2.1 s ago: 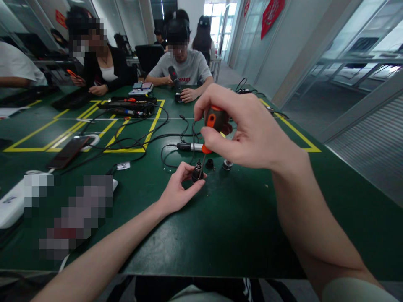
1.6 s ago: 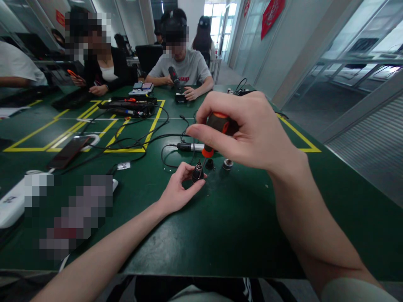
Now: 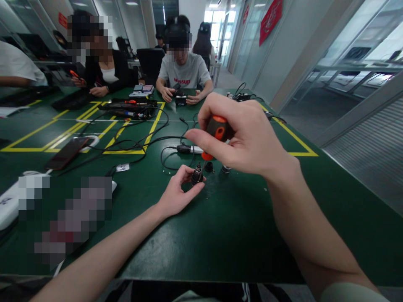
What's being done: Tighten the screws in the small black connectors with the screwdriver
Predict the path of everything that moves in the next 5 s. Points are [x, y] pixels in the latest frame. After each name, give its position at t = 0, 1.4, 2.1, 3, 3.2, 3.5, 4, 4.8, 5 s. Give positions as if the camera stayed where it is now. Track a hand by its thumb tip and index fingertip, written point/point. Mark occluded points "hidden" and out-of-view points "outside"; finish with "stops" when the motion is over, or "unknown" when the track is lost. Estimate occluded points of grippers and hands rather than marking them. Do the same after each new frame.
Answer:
right hand: [188, 133]/[201, 135] [191, 127]/[200, 130] [193, 126]/[199, 130] [188, 128]/[199, 132] [194, 128]/[199, 131] [189, 128]/[201, 132] [193, 126]/[200, 130] [187, 130]/[200, 134] [191, 131]/[198, 134]

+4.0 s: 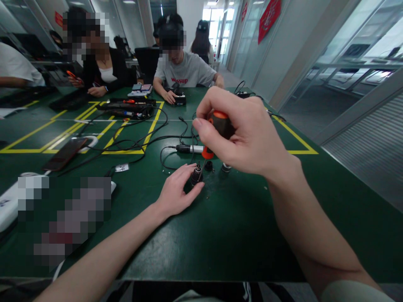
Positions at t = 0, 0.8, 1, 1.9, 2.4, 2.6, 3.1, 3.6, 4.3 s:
left hand: [202, 184]/[201, 173] [204, 188]/[200, 182] stops
right hand: [192, 125]/[199, 129] [186, 129]/[200, 133] [190, 130]/[198, 132] [190, 127]/[203, 133] [188, 127]/[203, 133] [192, 125]/[200, 131] [187, 131]/[202, 134] [187, 126]/[207, 135] [188, 124]/[202, 134]

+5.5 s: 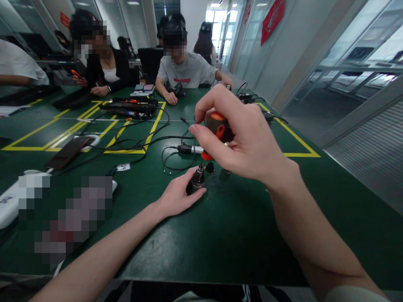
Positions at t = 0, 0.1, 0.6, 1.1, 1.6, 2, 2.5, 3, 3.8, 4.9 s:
right hand: [190, 130]/[197, 128] [192, 132]/[197, 125] [195, 139]/[186, 132] [206, 117]/[195, 124] [208, 95]/[201, 114] [210, 84]/[213, 116] [216, 70]/[215, 121] [217, 64]/[207, 127] [218, 74]/[214, 123] [220, 57]/[218, 126]

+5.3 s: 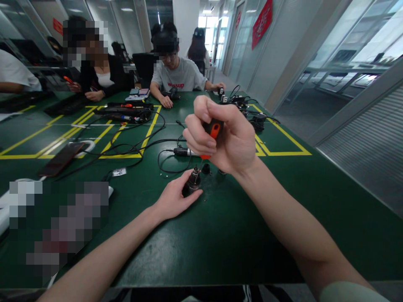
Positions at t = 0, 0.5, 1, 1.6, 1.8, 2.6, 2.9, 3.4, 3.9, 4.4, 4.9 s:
orange and black screwdriver: [211, 138] [207, 143] [208, 136] [205, 135] [205, 135] [213, 139] [210, 138] [205, 137] [205, 136] [202, 139] [206, 136]
right hand: [209, 74]/[211, 125] [186, 111]/[206, 139] [179, 133]/[199, 135] [177, 145]/[192, 133] [183, 146]/[193, 133] [190, 138]/[205, 139] [192, 140]/[200, 139] [186, 140]/[188, 131] [191, 142]/[192, 135] [188, 144]/[189, 137] [196, 145]/[187, 129]

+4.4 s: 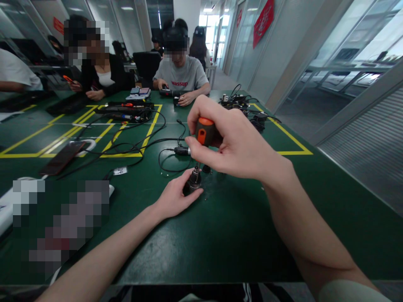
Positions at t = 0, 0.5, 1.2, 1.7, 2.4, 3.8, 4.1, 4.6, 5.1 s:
orange and black screwdriver: [203, 138] [208, 135] [207, 136] [206, 136] [207, 138] [208, 139] [209, 139] stops
right hand: [190, 142]/[191, 136] [197, 144]/[188, 127] [194, 142]/[191, 133] [189, 142]/[187, 132] [192, 144]/[193, 135] [192, 140]/[192, 136] [186, 139]/[197, 139] [187, 138]/[196, 140] [185, 140]/[199, 143]

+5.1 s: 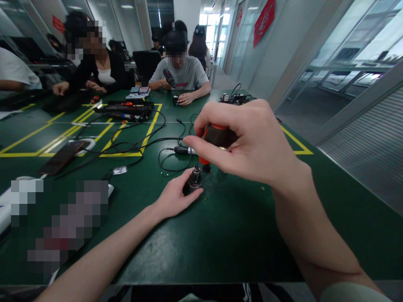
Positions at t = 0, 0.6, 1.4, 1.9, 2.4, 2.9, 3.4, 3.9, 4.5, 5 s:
orange and black screwdriver: [212, 141] [211, 139] [211, 140] [203, 141] [202, 135] [203, 134] [203, 135] [205, 137] [206, 134] [206, 134]
right hand: [186, 139]/[200, 142] [192, 140]/[191, 136] [187, 143]/[193, 138] [184, 148]/[184, 136] [191, 148]/[180, 123] [196, 152]/[181, 126] [198, 149]/[184, 132] [188, 135]/[189, 128] [190, 139]/[188, 129] [189, 139]/[187, 128]

